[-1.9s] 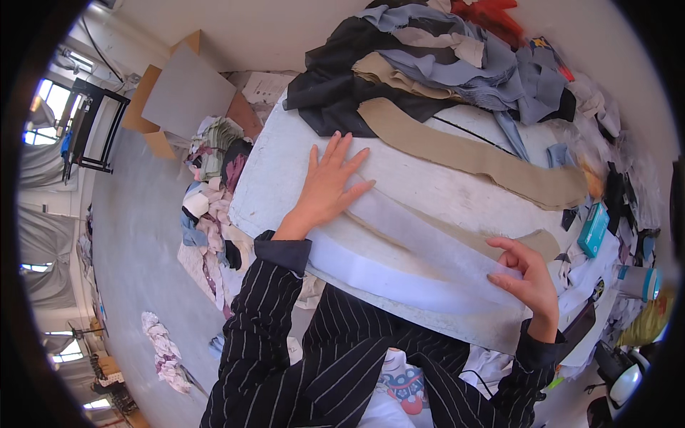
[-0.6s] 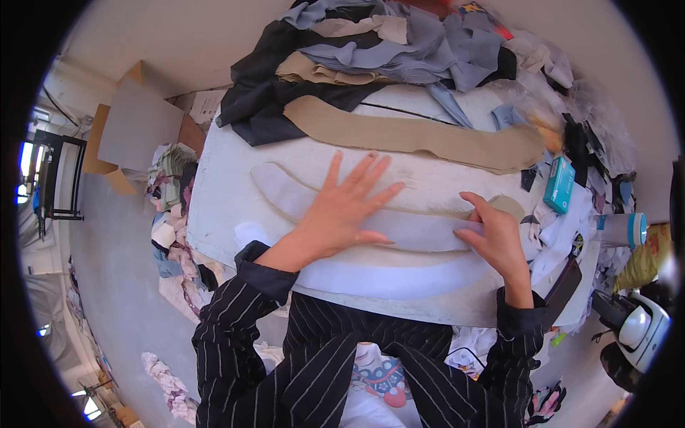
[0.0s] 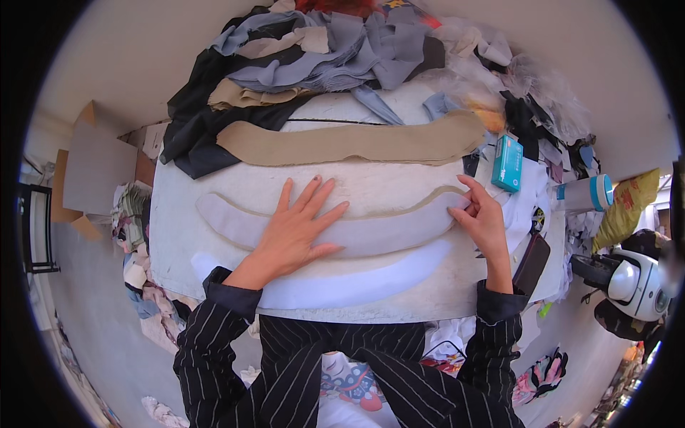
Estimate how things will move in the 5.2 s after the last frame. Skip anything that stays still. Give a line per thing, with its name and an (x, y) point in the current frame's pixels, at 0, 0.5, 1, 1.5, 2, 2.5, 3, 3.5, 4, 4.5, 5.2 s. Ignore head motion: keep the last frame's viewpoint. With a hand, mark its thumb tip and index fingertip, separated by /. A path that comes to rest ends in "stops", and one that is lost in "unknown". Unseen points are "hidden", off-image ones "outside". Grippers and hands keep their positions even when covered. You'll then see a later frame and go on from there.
curved white interfacing strip: (345, 235) (343, 234) (327, 229) (327, 229) (327, 229) (327, 229) (327, 229) (326, 236) (326, 227) (316, 222) (310, 231)
left hand: (338, 250)/(344, 205) (343, 247)/(347, 202) (296, 232)/(292, 185) (259, 240)/(251, 203) (259, 245)/(251, 207) (253, 253)/(253, 216) (253, 255)/(251, 219) (261, 259)/(257, 221) (251, 255)/(243, 215) (287, 271)/(288, 234) (285, 274)/(288, 236)
right hand: (450, 214)/(458, 179) (448, 185)/(448, 184) (387, 154)/(386, 146) (328, 248)/(311, 233) (316, 263)/(303, 245) (356, 265)/(350, 244) (431, 239)/(435, 222) (437, 205)/(440, 196) (258, 148)/(264, 138) (320, 163)/(321, 149) (463, 199)/(461, 195)

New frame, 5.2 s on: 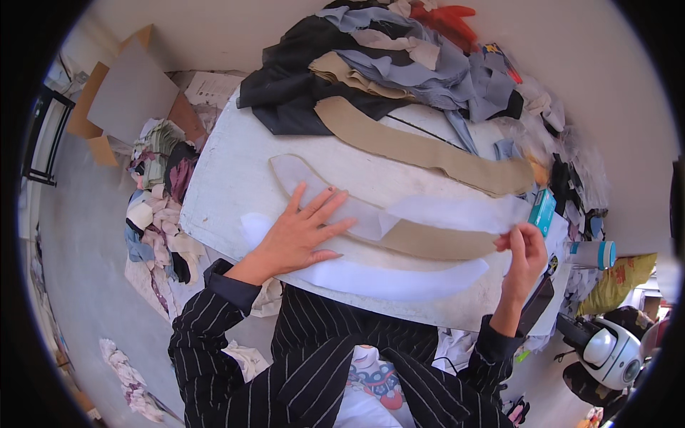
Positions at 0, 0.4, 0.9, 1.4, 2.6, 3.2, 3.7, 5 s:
curved white interfacing strip: (377, 221) (378, 227) (383, 231) stops
curved tan fabric strip: (420, 152) (420, 152) (420, 152) (420, 152) (420, 152) (420, 152) (437, 160) (431, 156)
left hand: (335, 256)/(353, 220) (329, 254)/(348, 218) (324, 255)/(340, 219) (327, 255)/(340, 218) (386, 279)/(415, 246) (389, 280)/(416, 248) (394, 266)/(407, 238) (362, 102)/(371, 102)
right hand: (515, 230)/(513, 226) (509, 251)/(507, 248) (496, 246)/(503, 243) (501, 239)/(506, 243) (496, 236)/(500, 236) (504, 212)/(494, 219) (370, 129)/(376, 121) (386, 121)/(386, 83)

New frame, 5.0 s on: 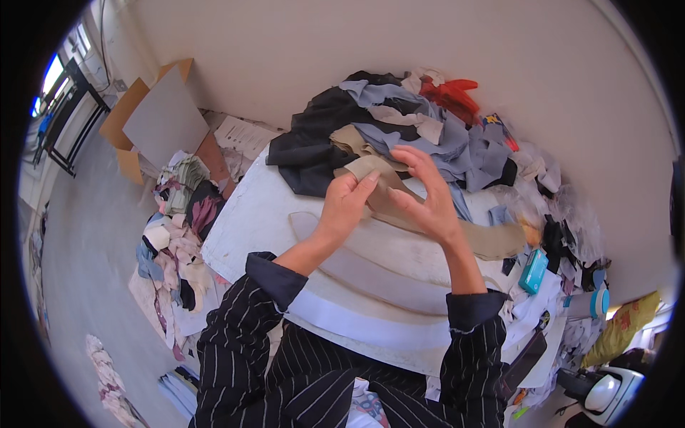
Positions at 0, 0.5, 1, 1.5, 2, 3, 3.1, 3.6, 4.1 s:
curved tan fabric strip: (430, 223) (447, 234) (366, 292) (366, 284) (376, 290) (385, 296) (385, 296) (379, 294) (380, 294)
left hand: (372, 175)/(380, 175) (371, 177)/(377, 178) (300, 230)/(297, 232) (298, 223)/(293, 224) (337, 245)/(339, 220) (375, 278)/(385, 252) (374, 279)/(385, 251) (433, 311)/(444, 275) unknown
right hand: (389, 193)/(392, 160) (514, 277)/(516, 261) (428, 329)/(432, 311) (424, 313)/(427, 297) (426, 309)/(429, 290) (450, 301)/(456, 280) (448, 301)/(455, 279) (460, 306)/(467, 283) (484, 290)/(494, 269)

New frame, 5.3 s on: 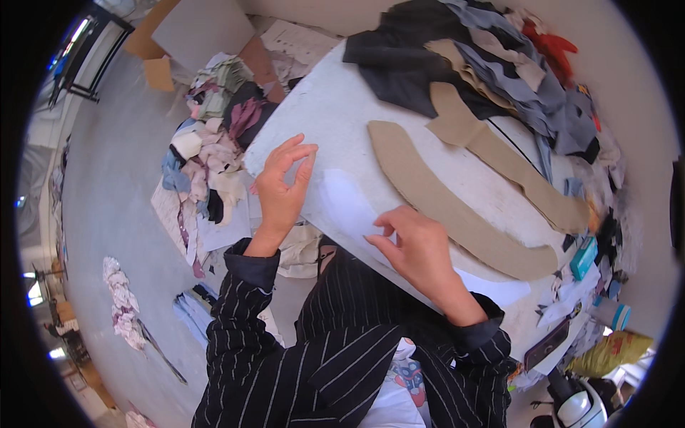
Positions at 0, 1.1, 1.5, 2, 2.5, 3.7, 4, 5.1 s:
curved white interfacing strip: (405, 257) (409, 253) (414, 251) (435, 259) (429, 256) (454, 233) (447, 227) (458, 233)
left hand: (310, 160)/(311, 150) (340, 199)/(331, 163) (364, 242)/(372, 224) (383, 187)/(394, 191) (378, 162)/(379, 162) (406, 170)/(410, 134) (406, 193)/(415, 132) (467, 255)/(498, 220)
right hand: (374, 240)/(383, 228) (386, 207)/(388, 206) (421, 216)/(421, 211) (436, 261)/(435, 213) (504, 313)/(511, 275) (518, 297)/(521, 267) (517, 283)/(526, 256) (529, 269)/(546, 247)

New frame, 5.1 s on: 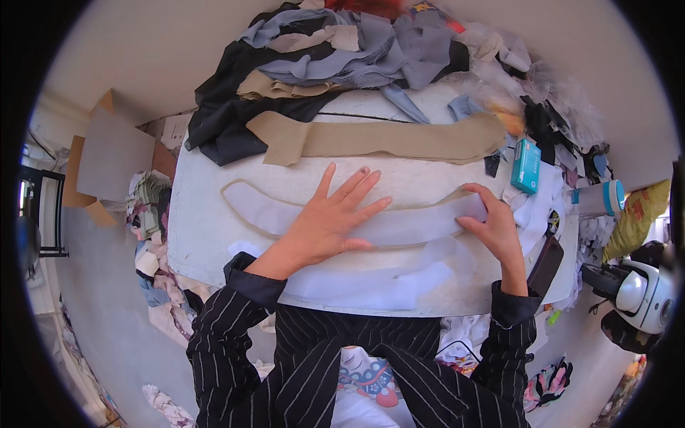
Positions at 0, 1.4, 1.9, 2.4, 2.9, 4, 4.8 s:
curved white interfacing strip: (364, 228) (359, 228) (359, 229) (360, 229) (360, 229) (330, 227) (330, 227)
curved tan fabric strip: (380, 137) (380, 137) (380, 137) (380, 137) (380, 137) (386, 137) (394, 145)
left hand: (368, 249)/(383, 198) (374, 252)/(385, 203) (410, 268)/(430, 225) unknown
right hand: (462, 219)/(469, 187) (476, 195)/(476, 190) (465, 268)/(468, 264) (482, 203)/(486, 193) (482, 199)/(486, 194) (300, 141)/(297, 128) (330, 138)/(318, 109)

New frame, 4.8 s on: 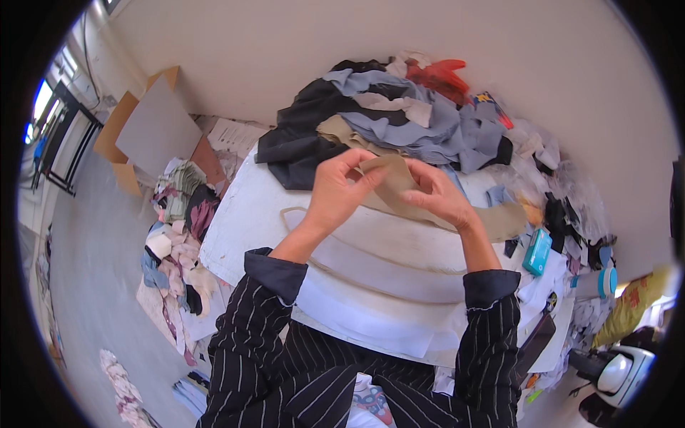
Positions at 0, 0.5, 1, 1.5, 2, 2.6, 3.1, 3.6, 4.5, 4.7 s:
curved tan fabric strip: (441, 216) (398, 268) (366, 280) (369, 275) (378, 279) (391, 285) (383, 285) (386, 283) (383, 282) (384, 277)
left hand: (383, 170)/(380, 167) (328, 209)/(330, 206) (293, 217)/(290, 222) (293, 221)/(284, 219) (325, 228)/(323, 204) (363, 259)/(368, 231) (403, 284)/(418, 247) (435, 295)/(444, 261) stops
right hand: (403, 199)/(396, 171) (481, 316)/(485, 292) (427, 314)/(428, 292) (429, 299)/(430, 280) (430, 292)/(432, 271) (456, 298)/(457, 275) (449, 288)/(453, 264) (489, 291)/(494, 268) (494, 263)/(494, 262) (496, 264)/(495, 263)

